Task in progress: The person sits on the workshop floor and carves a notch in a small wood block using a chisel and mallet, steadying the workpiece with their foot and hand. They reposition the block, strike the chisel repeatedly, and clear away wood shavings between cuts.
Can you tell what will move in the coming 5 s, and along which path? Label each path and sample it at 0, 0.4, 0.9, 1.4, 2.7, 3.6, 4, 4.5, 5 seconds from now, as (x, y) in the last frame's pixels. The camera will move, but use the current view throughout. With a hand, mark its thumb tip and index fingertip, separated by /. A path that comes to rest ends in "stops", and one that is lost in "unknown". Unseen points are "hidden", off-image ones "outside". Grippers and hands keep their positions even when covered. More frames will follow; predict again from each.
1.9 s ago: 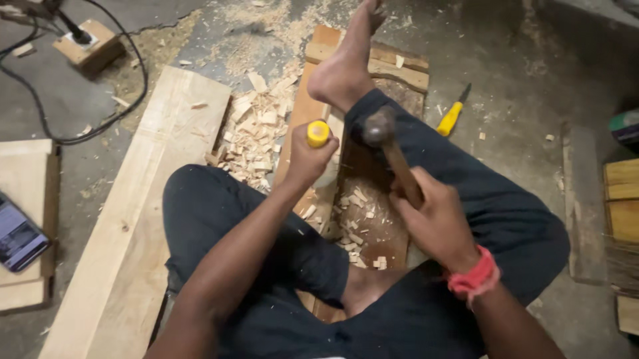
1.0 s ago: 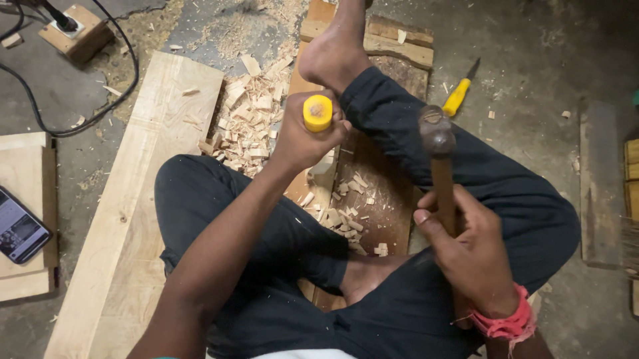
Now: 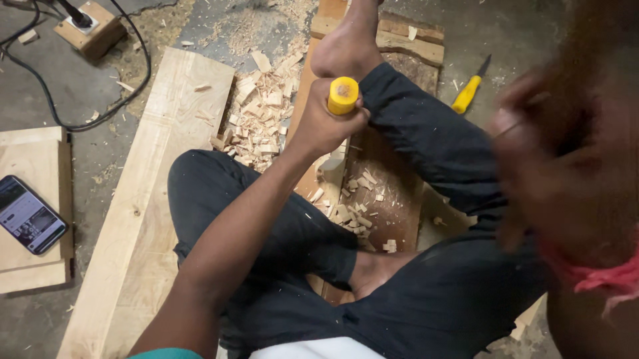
yellow-handled chisel: (341, 99) (342, 104) (349, 116) (337, 116) (345, 123) (340, 133) (344, 131) (302, 111) (312, 107)
wooden-handled hammer: (574, 70) (393, 99) (393, 116) (379, 128) (399, 92) (374, 144) (396, 128) (416, 163) (434, 174)
left hand: (366, 113)/(357, 111) (366, 119)/(356, 109) (369, 127)/(368, 113) (363, 132)/(363, 119) (364, 135)/(351, 130) (357, 148)/(357, 134) (363, 146)/(350, 140) (322, 114)/(314, 115) (345, 116)/(332, 119)
right hand: (504, 121)/(511, 109) (430, 147)/(429, 132) (406, 144)/(406, 114) (389, 143)/(390, 118) (437, 162)/(434, 143) (390, 171)/(399, 153) (409, 166)/(416, 145) (411, 204)/(423, 199) (424, 225)/(429, 216)

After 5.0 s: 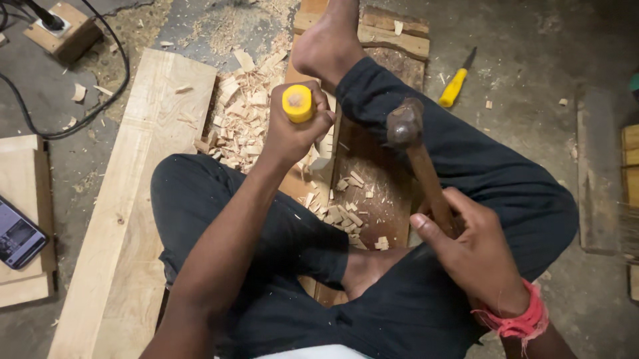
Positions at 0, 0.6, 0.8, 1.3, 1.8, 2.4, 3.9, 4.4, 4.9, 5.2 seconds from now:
yellow-handled chisel: (298, 106) (306, 95) (302, 97) (309, 89) (325, 99) (337, 99) hidden (335, 128) (331, 119) (333, 124)
wooden-handled hammer: (423, 170) (420, 175) (419, 175) (417, 174) (442, 141) (399, 87) (372, 130) (369, 132) (401, 108) (456, 88)
left hand: (331, 114)/(318, 117) (337, 106)/(324, 107) (334, 105)/(322, 109) (338, 101)/(327, 97) (352, 112)/(340, 107) (361, 113)/(352, 111) (354, 130)/(352, 120) (349, 137)/(347, 128) (350, 132)/(339, 127) (350, 137)/(339, 132)
right hand: (415, 221)/(420, 212) (411, 221)/(418, 217) (411, 222)/(416, 216) (410, 223)/(415, 219) (433, 197)/(444, 191) (448, 156)/(447, 141) (402, 170)/(401, 144) (413, 164)/(414, 134) (450, 132)/(453, 107) (444, 138)/(442, 127)

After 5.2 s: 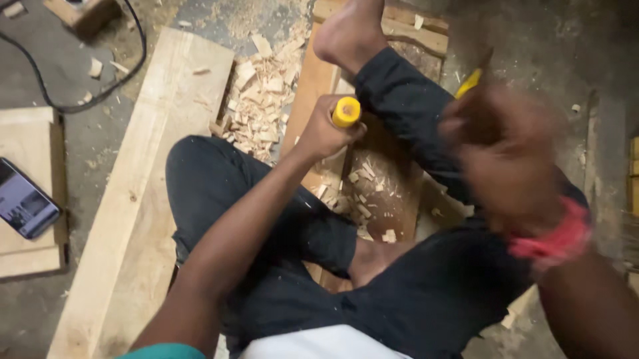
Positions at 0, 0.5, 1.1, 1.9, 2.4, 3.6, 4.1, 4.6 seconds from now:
yellow-handled chisel: (345, 115) (338, 117) (284, 96) (343, 74) (351, 91) (347, 99) stops
wooden-handled hammer: (477, 85) (404, 103) (467, 153) (482, 173) (510, 103) (420, 89) (423, 84) (401, 90)
left hand: (362, 129)/(351, 123) (357, 130)/(347, 126) (315, 89)/(304, 97) (381, 83)/(361, 81) (381, 104)/(364, 102) (374, 116)/(372, 104) (376, 116)/(363, 110) (372, 116)/(357, 112)
right hand: (461, 134)/(460, 123) (420, 158)/(423, 142) (431, 188)/(439, 190) (447, 195)/(448, 181) (465, 110)/(476, 95) (427, 126)/(431, 96) (425, 119)/(435, 96) (417, 128)/(417, 105)

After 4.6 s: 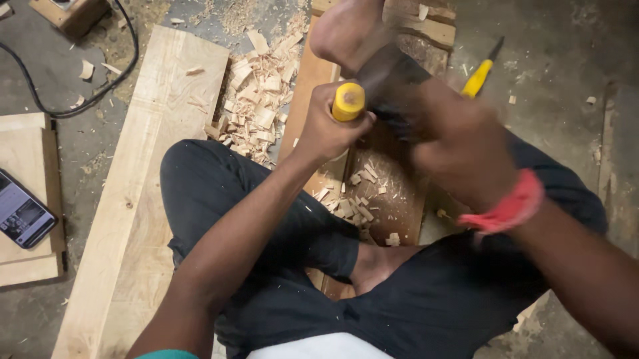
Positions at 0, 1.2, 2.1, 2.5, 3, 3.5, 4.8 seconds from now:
yellow-handled chisel: (347, 105) (343, 113) (326, 118) (315, 100) (360, 97) (357, 94) (349, 109)
wooden-handled hammer: (404, 92) (385, 107) (382, 136) (490, 151) (504, 130) (450, 102) (495, 81)
left hand: (373, 117)/(358, 113) (365, 128)/(358, 115) (348, 125)/(342, 115) (351, 109)/(334, 117) (392, 114)/(370, 111) (384, 112)/(371, 107) (372, 126)/(363, 118)
right hand: (422, 131)/(421, 108) (410, 148)/(413, 129) (393, 165)/(400, 148) (461, 180)/(466, 178) (471, 164)/(477, 149) (442, 138)/(439, 77) (463, 120)/(461, 101)

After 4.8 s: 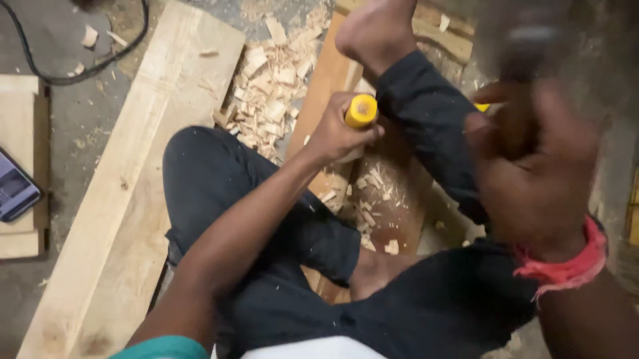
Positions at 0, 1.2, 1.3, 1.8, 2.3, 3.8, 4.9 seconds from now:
yellow-handled chisel: (360, 113) (318, 77) (341, 86) (365, 100) (366, 106) (362, 122) (361, 117)
wooden-handled hammer: (519, 105) (499, 165) (501, 161) (500, 136) (447, 115) (396, 130) (461, 111)
left hand: (381, 132)/(373, 123) (352, 98)/(341, 98) (374, 106)/(359, 101) (392, 124)/(378, 118) (391, 126)/(381, 115) (376, 137)/(381, 123) (386, 132)/(373, 124)
right hand: (481, 139)/(482, 120) (461, 179)/(471, 166) (467, 179)/(474, 166) (469, 159)/(478, 145) (443, 162)/(450, 130) (418, 163)/(429, 134) (463, 158)/(469, 143)

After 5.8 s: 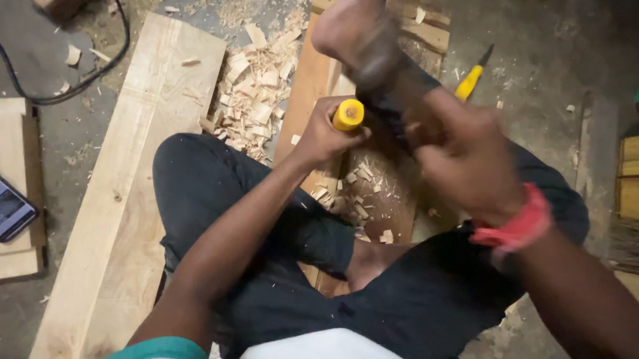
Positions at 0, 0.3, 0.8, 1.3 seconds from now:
yellow-handled chisel: (347, 117) (336, 122) (342, 120) (268, 72)
wooden-handled hammer: (409, 95) (376, 136) (385, 132) (400, 211)
left hand: (368, 133)/(355, 125) (362, 142)/(359, 128) (360, 138)/(358, 127) (301, 80)/(289, 78)
right hand: (434, 150)/(431, 131) (392, 155)/(394, 129) (400, 147)/(395, 115) (394, 227)/(392, 204)

